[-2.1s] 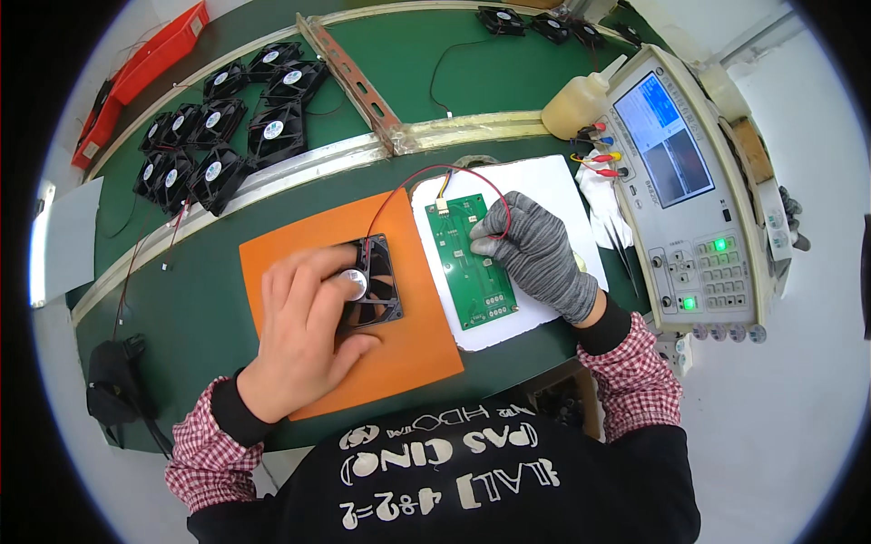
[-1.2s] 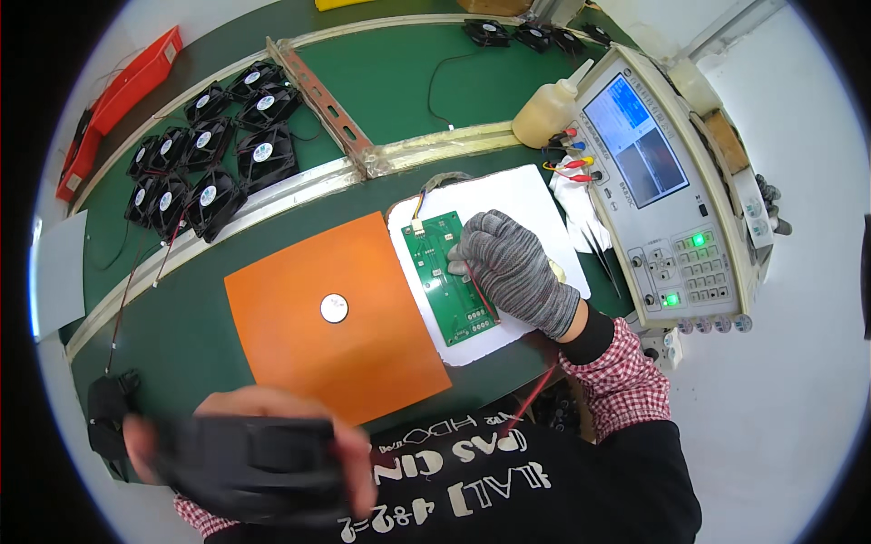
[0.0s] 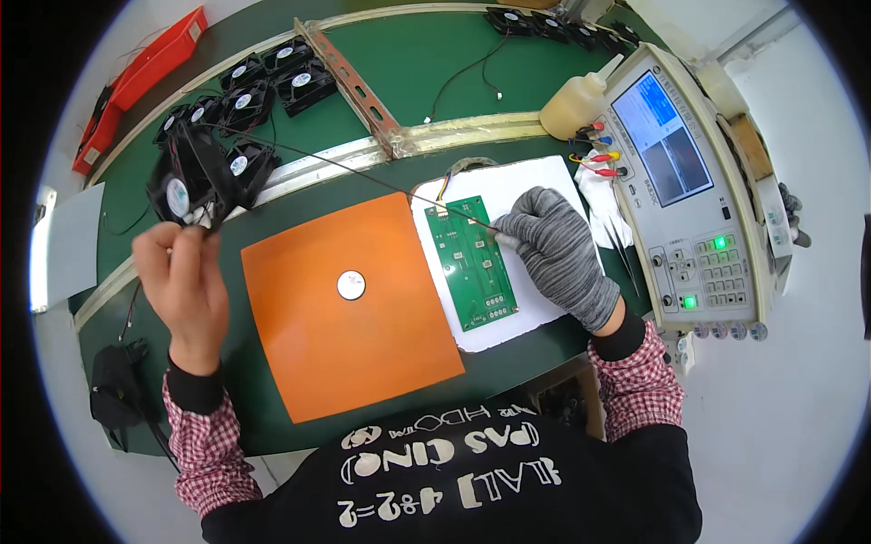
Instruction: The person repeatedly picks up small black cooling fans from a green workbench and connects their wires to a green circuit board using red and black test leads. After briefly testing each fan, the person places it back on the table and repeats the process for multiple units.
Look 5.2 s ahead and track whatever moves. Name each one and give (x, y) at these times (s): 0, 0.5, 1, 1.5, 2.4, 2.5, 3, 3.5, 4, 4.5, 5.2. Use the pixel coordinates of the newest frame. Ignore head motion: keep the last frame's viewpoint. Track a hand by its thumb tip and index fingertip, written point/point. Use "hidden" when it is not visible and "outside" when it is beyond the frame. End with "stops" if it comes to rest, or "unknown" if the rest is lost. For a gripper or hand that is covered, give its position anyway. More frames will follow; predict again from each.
small black cooling fan: (193, 184) (365, 286) (350, 405) (420, 266) (516, 22) (516, 22) (516, 22) (516, 22) (516, 22) (516, 22) hidden
small black cooling fan: (248, 169) (248, 169) (248, 169) (248, 169) (336, 147) (334, 145) (295, 251) (368, 293) (338, 432) (281, 406) (505, 23)
small black cooling fan: (303, 86) (303, 86) (303, 86) (303, 86) (303, 86) (303, 86) (303, 86) (303, 86) (303, 86) (303, 86) (343, 98)
left hand: (206, 237)/(201, 230) (384, 330)/(367, 238) (356, 520)/(334, 315) (440, 329)/(430, 179) (357, 178)/(340, 117) (357, 170)/(346, 112) (281, 289)/(315, 233) (340, 286)/(353, 225) (383, 425)/(384, 335) (343, 436)/(166, 390) (350, 129)/(343, 67)
right hand: (504, 242)/(501, 229) (480, 249)/(487, 237) (479, 254)/(487, 241) (481, 254)/(486, 242) (472, 260)/(466, 231) (479, 258)/(475, 226) (513, 253)/(497, 239) (480, 248)/(484, 236) (484, 250)/(489, 240) (478, 253)/(479, 242) (497, 239)/(503, 212)

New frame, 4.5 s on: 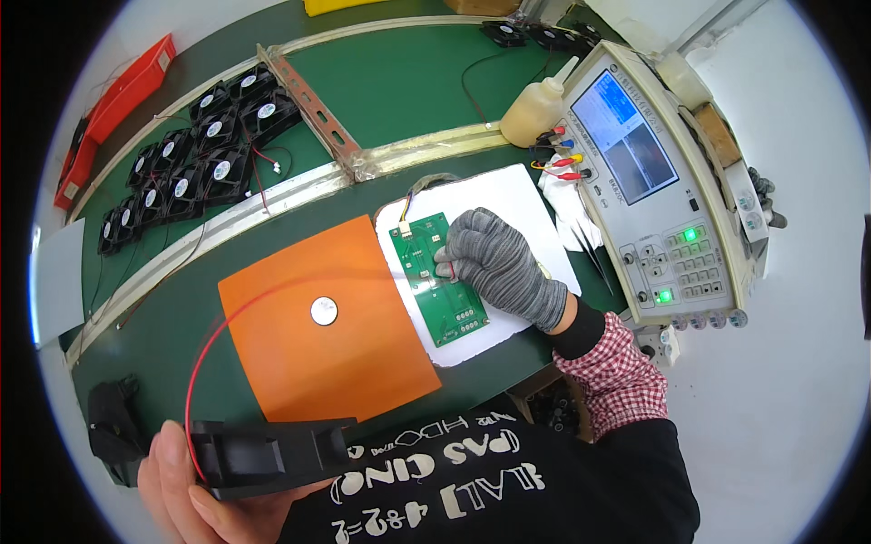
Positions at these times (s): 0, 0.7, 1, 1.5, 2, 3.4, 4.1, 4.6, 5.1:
small black cooling fan: (269, 456) (453, 39) (453, 39) (453, 39) (453, 39) hidden hidden hidden hidden
small black cooling fan: (268, 116) (301, 130) (368, 363) (344, 320) (341, 519) (394, 43) stops
small black cooling fan: (226, 175) (226, 175) (226, 175) (226, 175) (226, 175) (241, 208) (346, 330) (366, 356) (226, 521)
left hand: (332, 467)/(170, 446) (311, 159)/(299, 97) (349, 375)/(380, 322) (358, 362)/(342, 264) (284, 507)/(310, 460) (276, 241)/(153, 141) (341, 366)/(332, 270) (366, 386)/(365, 327) (254, 530)/outside
right hand: (447, 272)/(448, 260) (463, 258)/(466, 231) (453, 309)/(416, 284) (448, 265)/(450, 253) (451, 270)/(453, 257) (454, 428)/(438, 416) (454, 262)/(440, 249) (452, 264)/(441, 251) (452, 268)/(445, 259)

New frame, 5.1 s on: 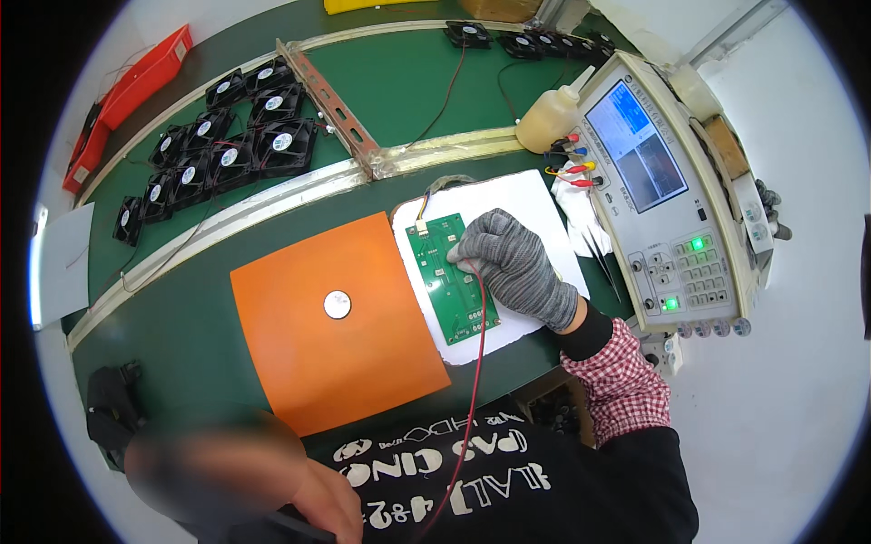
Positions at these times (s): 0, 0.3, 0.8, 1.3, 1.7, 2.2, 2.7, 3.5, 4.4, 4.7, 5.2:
small black cooling fan: (231, 500) (252, 474) (431, 42) (431, 42) (431, 42) (431, 42) (431, 42) hidden hidden hidden hidden
small black cooling fan: (286, 147) (286, 147) (291, 144) (201, 213) (326, 318) (344, 304) (199, 476) (427, 82) (464, 61) stops
small black cooling fan: (233, 162) (233, 162) (233, 162) (233, 162) (233, 162) (233, 162) (233, 162) (250, 175) (341, 302) (347, 297) (332, 361)
left hand: (254, 516)/outside (308, 467)/(260, 400) (295, 170)/(301, 111) (261, 229)/(150, 133) (311, 273)/(306, 258) (362, 351)/(347, 252) (236, 503)/(330, 503) (272, 186)/(258, 174) (294, 309)/(302, 296) (366, 339)/(343, 244) (348, 392)/(307, 338)
right hand: (464, 268)/(458, 258) (464, 269)/(459, 259) (464, 261)/(472, 235) (465, 441)/(452, 428) (462, 272)/(449, 249) (463, 269)/(445, 253) (464, 269)/(461, 256) (465, 259)/(474, 236) (460, 260)/(458, 251) (469, 268)/(459, 259) (464, 269)/(453, 261)

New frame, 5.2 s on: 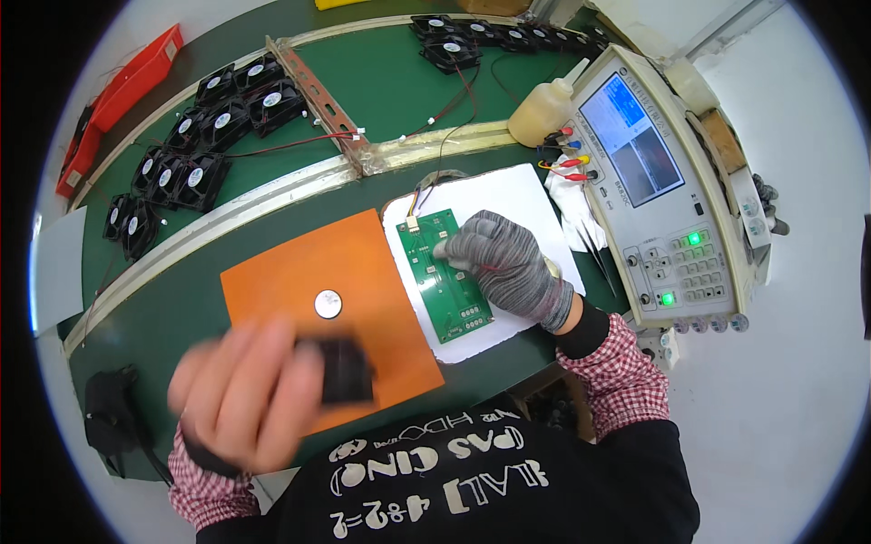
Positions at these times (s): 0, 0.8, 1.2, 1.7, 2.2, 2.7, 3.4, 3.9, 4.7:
small black cooling fan: (320, 371) (379, 130) (392, 33) stops
small black cooling fan: (275, 105) (275, 105) (282, 121) (114, 214) (346, 309) (334, 325) (247, 490) (427, 87) (452, 76)
small black cooling fan: (200, 181) (200, 181) (200, 181) (200, 181) (200, 181) (200, 181) (200, 181) (198, 195) (195, 222)
left hand: (338, 401)/(291, 351) (362, 191)/(336, 69) (293, 142)/(282, 88) (116, 193)/(102, 194) (363, 353)/(342, 256) (356, 352)/(337, 270) (245, 501)/(327, 460) (297, 147)/(278, 117) (220, 287)/(219, 279)
right hand: (452, 267)/(440, 259) (456, 261)/(455, 249) (453, 274)/(453, 230) (468, 388)/(457, 381) (453, 266)/(432, 248) (459, 270)/(440, 261) (457, 265)/(442, 256) (458, 252)/(458, 236) (483, 247)/(473, 234)

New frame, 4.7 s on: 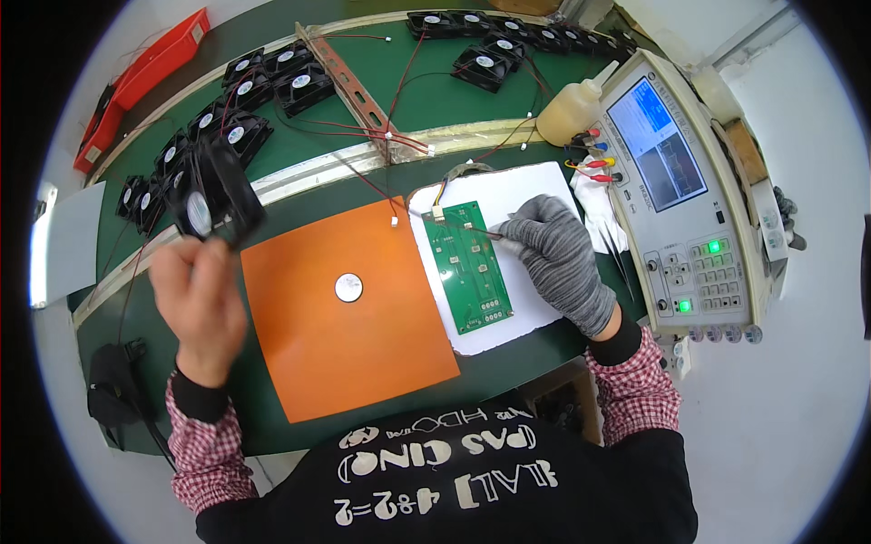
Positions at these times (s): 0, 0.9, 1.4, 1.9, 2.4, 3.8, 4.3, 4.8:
small black cooling fan: (215, 199) (335, 437) (302, 474) (427, 69) (462, 44) (462, 44) hidden hidden
small black cooling fan: (303, 87) (303, 87) (303, 87) (355, 210) (444, 377) (221, 464) (398, 59) (429, 52)
small black cooling fan: (287, 60) (287, 60) (287, 60) (287, 60) (287, 60) (287, 60) (320, 135) (455, 377)
left hand: (237, 268)/(236, 260) (320, 403)/(268, 402) (291, 435)/(271, 365) (350, 118)/(304, 49) (408, 414)/(459, 415) (256, 417)/(282, 378) (364, 96)/(346, 43) (381, 391)/(379, 385)
right hand: (509, 244)/(499, 230) (472, 259)/(473, 247) (469, 259)/(474, 247) (477, 250)/(485, 236) (452, 331)/(417, 292) (471, 261)/(470, 247) (483, 246)/(490, 231) (466, 352)/(436, 303)

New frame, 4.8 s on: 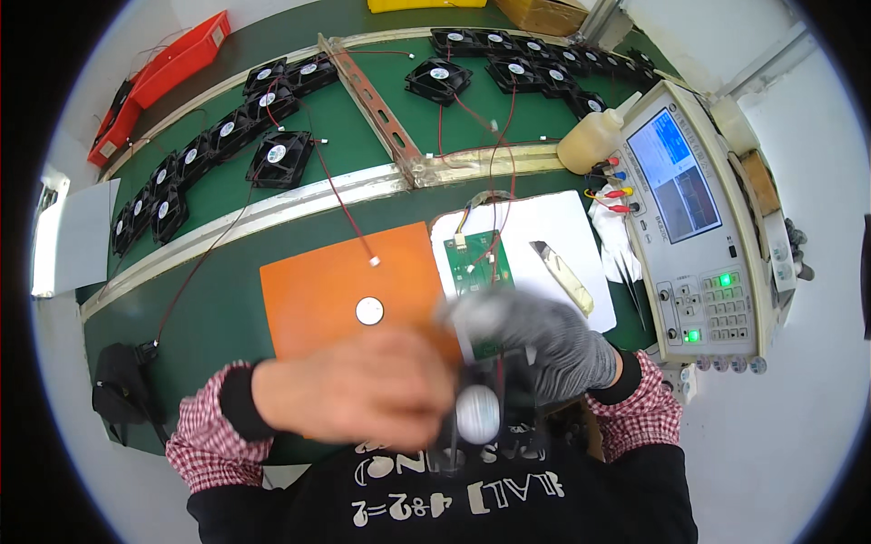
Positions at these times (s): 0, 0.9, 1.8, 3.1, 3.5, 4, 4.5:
small black cooling fan: (483, 412) (383, 340) (247, 483) hidden hidden hidden hidden
small black cooling fan: (280, 159) (280, 159) (280, 159) (219, 210) (352, 316) (370, 347) (268, 460)
left hand: (404, 417)/(403, 412) (323, 343)/(334, 339) (250, 499)/(324, 476) (241, 253)/(136, 169) (349, 291)/(337, 255) (373, 382)/(353, 330) (145, 443)/(345, 451)
right hand: (485, 379)/(460, 334) (498, 279)/(497, 266) (489, 289)/(494, 275) (495, 470)/(484, 460) (498, 279)/(490, 261) (502, 293)/(485, 284) (494, 284)/(494, 273)

